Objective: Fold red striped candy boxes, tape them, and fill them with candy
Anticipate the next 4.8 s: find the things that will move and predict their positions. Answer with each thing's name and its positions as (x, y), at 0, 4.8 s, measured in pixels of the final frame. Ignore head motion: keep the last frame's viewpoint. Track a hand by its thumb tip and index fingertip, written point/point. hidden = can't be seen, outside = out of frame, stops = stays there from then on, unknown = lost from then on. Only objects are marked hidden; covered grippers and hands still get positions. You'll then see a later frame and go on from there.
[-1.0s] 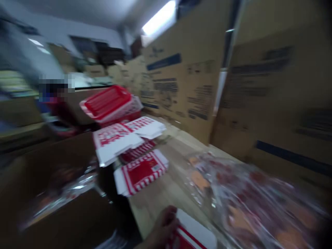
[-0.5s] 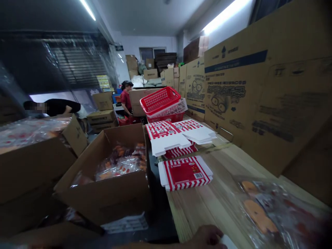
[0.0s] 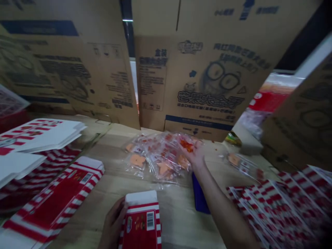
red striped candy box: (141, 227) outside
right hand: (199, 141)/(188, 136) (192, 242)/(191, 237)

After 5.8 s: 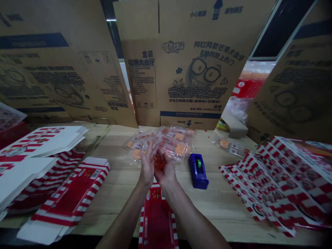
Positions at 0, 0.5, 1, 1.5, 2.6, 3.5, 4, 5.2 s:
red striped candy box: (157, 220) (157, 220) (157, 220) (157, 220) (151, 233) (151, 236) (149, 241) (153, 245)
handful of small orange candies: (159, 162) (166, 162) (188, 147) (204, 135) stops
left hand: (140, 150)/(157, 142) (128, 155)/(147, 140) unknown
right hand: (162, 152)/(159, 150) (172, 154)/(165, 147) unknown

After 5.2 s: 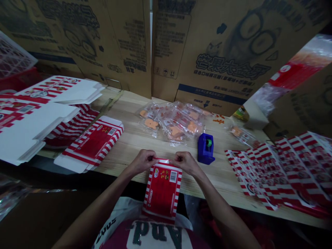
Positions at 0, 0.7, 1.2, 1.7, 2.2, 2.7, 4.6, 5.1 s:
red striped candy box: (162, 191) (159, 188) (159, 190) (161, 190) (162, 189) (162, 182) (150, 170) (151, 170)
left hand: (157, 160)/(157, 163) (154, 158)/(153, 162) (156, 162)/(157, 163) (157, 163)/(156, 164) (160, 164)/(160, 162) (163, 153)/(163, 152) (133, 163)/(130, 154) (142, 186)/(161, 159)
right hand: (170, 162)/(178, 164) (171, 162)/(170, 161) (174, 167)/(173, 165) (212, 158)/(210, 160) (212, 153)/(210, 155) (209, 164)/(207, 166) (187, 135)/(189, 139) (189, 128)/(191, 134)

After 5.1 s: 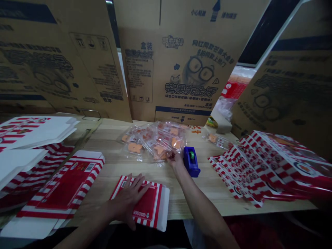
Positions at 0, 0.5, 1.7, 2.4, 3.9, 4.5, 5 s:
red striped candy box: (141, 201) (131, 196) (136, 199) (136, 190) (156, 233) stops
clear candy packet: (157, 147) (176, 167) (175, 193) hidden hidden hidden hidden
left hand: (133, 228)/(150, 185) (132, 214)/(136, 180) (139, 221)/(144, 183) (148, 198)/(132, 173) (149, 199)/(151, 197) (150, 193)/(149, 198) (154, 199)/(155, 199)
right hand: (171, 145)/(174, 151) (189, 158)/(189, 159) (188, 186)/(187, 180) (157, 195)/(166, 186) (168, 192)/(167, 195) (166, 190)/(169, 194) (171, 198)/(168, 195)

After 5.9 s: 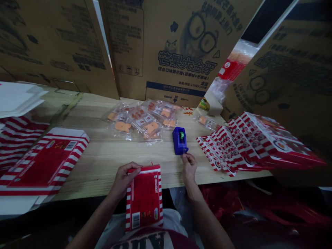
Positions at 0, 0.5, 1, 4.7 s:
left hand: (141, 169)/(140, 171) (146, 169)/(146, 171) (151, 170)/(149, 172) unknown
right hand: (184, 154)/(183, 156) (161, 169)/(163, 169) (153, 176)/(155, 166) unknown

